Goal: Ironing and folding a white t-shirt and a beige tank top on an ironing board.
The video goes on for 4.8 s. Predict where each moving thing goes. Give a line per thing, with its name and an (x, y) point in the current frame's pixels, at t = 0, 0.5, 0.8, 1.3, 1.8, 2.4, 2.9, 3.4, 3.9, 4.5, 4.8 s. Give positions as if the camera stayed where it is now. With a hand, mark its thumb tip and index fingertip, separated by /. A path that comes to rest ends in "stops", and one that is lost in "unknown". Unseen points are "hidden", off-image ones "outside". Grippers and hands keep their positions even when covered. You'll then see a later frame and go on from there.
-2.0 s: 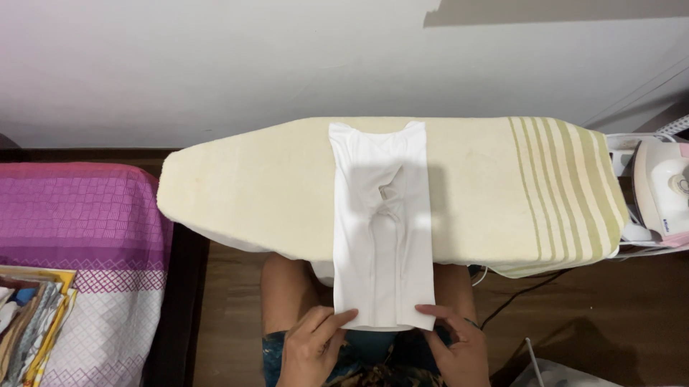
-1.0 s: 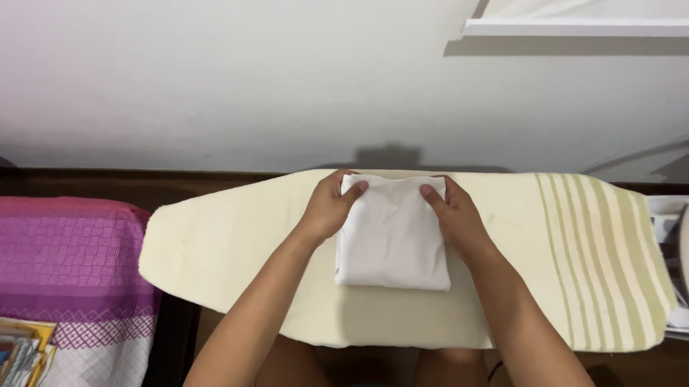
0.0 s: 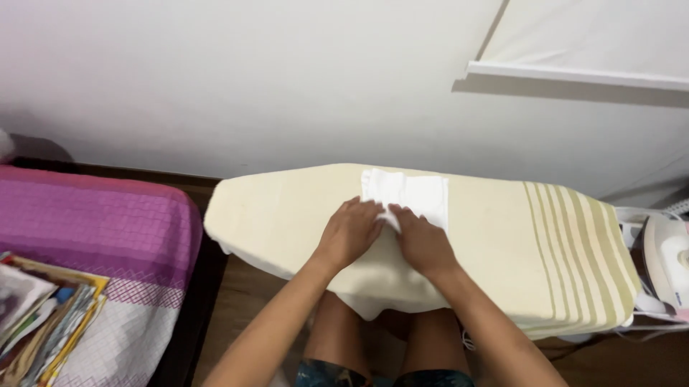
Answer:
white t-shirt: (405, 201) (275, 344) outside outside outside outside hidden hidden hidden hidden hidden
left hand: (378, 224)/(378, 206) (365, 345)/(378, 324) outside/(208, 354) outside outside outside unknown
right hand: (395, 231)/(393, 209) (355, 244)/(336, 242) (273, 331)/(259, 309) outside outside (329, 354)/(328, 344) outside outside outside outside outside

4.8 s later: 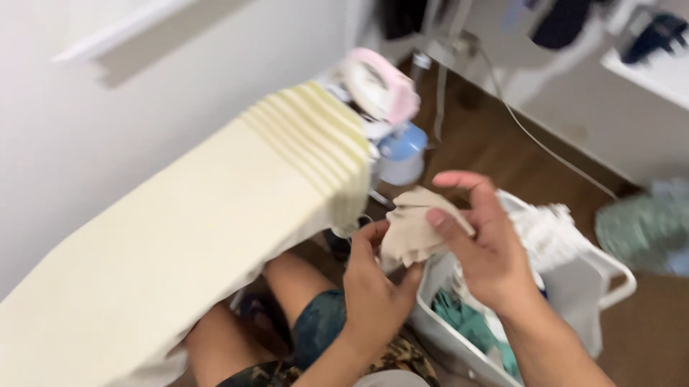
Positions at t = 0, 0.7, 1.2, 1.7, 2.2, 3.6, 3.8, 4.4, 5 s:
beige tank top: (420, 226) (158, 266) (205, 254) (214, 251) (190, 244) (78, 158) (73, 163) outside (187, 266)
left hand: (420, 266)/(389, 227) outside/(11, 253) (177, 250)/(181, 228) (189, 239)/(187, 220) (141, 214)/(149, 211) outside outside outside (154, 154)/(152, 147)
right hand: (432, 218)/(435, 191) (273, 158)/(263, 138) (208, 184)/(210, 186) (195, 216)/(195, 182) (192, 199)/(180, 155) (155, 21)/(146, 32) (164, 20)/(153, 31) (107, 117)/(83, 104) (241, 284)/(246, 293)

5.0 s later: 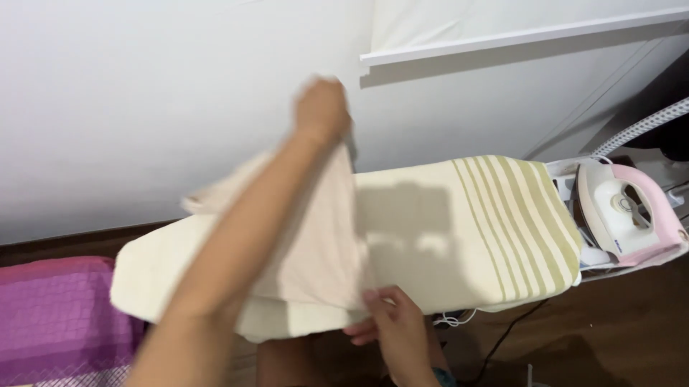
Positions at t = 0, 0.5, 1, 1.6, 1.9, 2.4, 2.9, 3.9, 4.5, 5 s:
beige tank top: (318, 236) (376, 252) (366, 236) (353, 240) (352, 244) (349, 237) (342, 239) (336, 235) (343, 234) (354, 228)
left hand: (334, 110)/(334, 101) (401, 151)/(403, 152) (249, 251)/(248, 244) (258, 283)/(253, 277) (257, 274)/(251, 283) (250, 291)/(253, 270) (280, 275)/(261, 258) (269, 272)/(249, 270) (239, 292)/(226, 282) (397, 306)/(399, 282)
right hand: (369, 291)/(365, 298) (448, 307)/(451, 317) (445, 286)/(456, 285) (272, 299)/(271, 286) (273, 300)/(269, 283) (271, 271)/(277, 278) (277, 248)/(276, 245) (249, 262)/(247, 247) (258, 264)/(250, 254) (388, 167)/(391, 156)

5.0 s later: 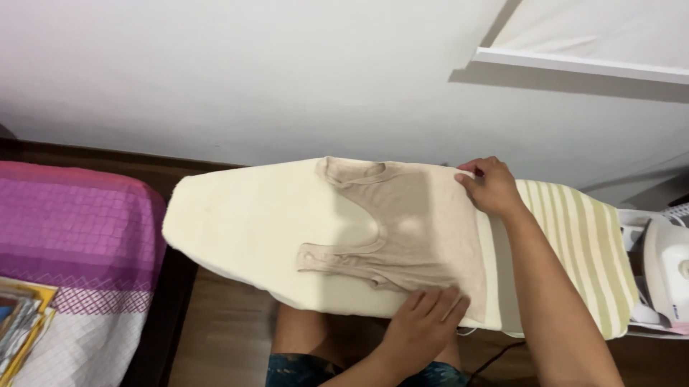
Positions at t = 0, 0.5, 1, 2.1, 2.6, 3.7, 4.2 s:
beige tank top: (415, 231) (424, 235) (437, 250) (439, 109) (401, 246) (393, 256) (394, 254)
left hand: (452, 323)/(462, 299) (470, 330)/(468, 325) (457, 329)/(450, 320) (303, 97)/(320, 76) (302, 297)/(309, 278) (362, 149)/(335, 177) (367, 138)/(350, 142)
right hand: (459, 177)/(465, 167) (481, 158)/(484, 164) (530, 177)/(514, 171) (602, 138)/(599, 129) (489, 319)/(487, 305) (448, 161)/(458, 167) (442, 144)/(443, 153)

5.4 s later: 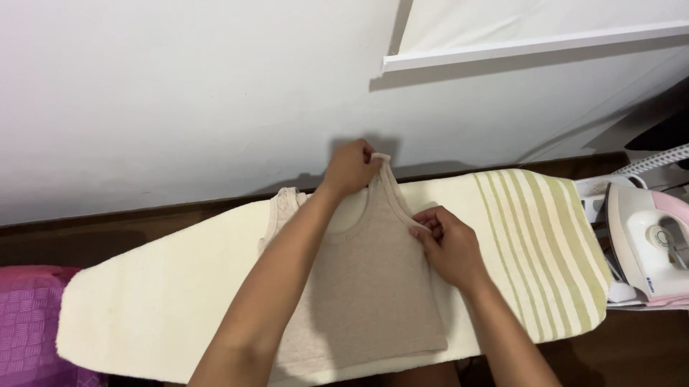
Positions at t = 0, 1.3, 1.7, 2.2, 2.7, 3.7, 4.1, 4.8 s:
beige tank top: (366, 285) (351, 299) (352, 296) (350, 304) (357, 303) (342, 308) stops
left hand: (382, 159)/(373, 158) (281, 250)/(264, 245) (272, 238)/(262, 240) (277, 295)/(257, 305) (269, 352)/(251, 367) (286, 179)/(283, 193) (292, 190)/(286, 199) (315, 265)/(313, 241)
right hand: (414, 229)/(417, 224) (403, 242)/(416, 237) (418, 230)/(422, 232) (429, 285)/(454, 268) (454, 326)/(466, 333) (294, 171)/(301, 179) (301, 180)/(307, 171) (359, 245)/(353, 236)

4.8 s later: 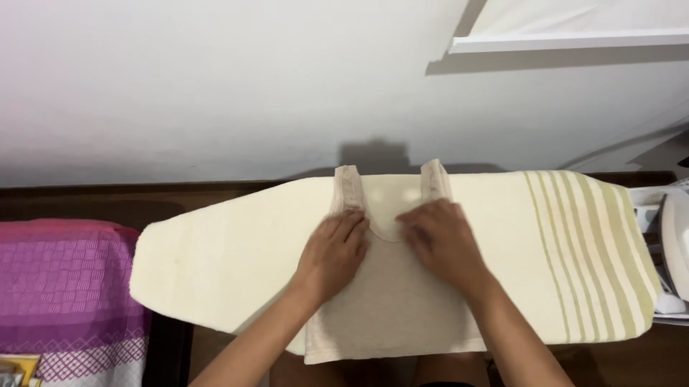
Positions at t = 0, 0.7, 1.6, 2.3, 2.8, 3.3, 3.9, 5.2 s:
beige tank top: (393, 285) (389, 287) (394, 291) (399, 291) (405, 286) (386, 272) (380, 281) (396, 290)
left hand: (364, 241)/(364, 218) (357, 239)/(353, 207) (368, 260)/(371, 221) (433, 174)/(425, 165) (471, 170)/(456, 147) (463, 333)/(489, 319) (476, 336)/(485, 329) (384, 299)/(351, 239)
right hand: (410, 226)/(405, 217) (356, 184)/(368, 183) (425, 194)/(420, 183) (453, 231)/(463, 226) (460, 245)/(481, 235) (467, 323)/(478, 322) (456, 334)/(459, 328) (426, 281)/(465, 244)

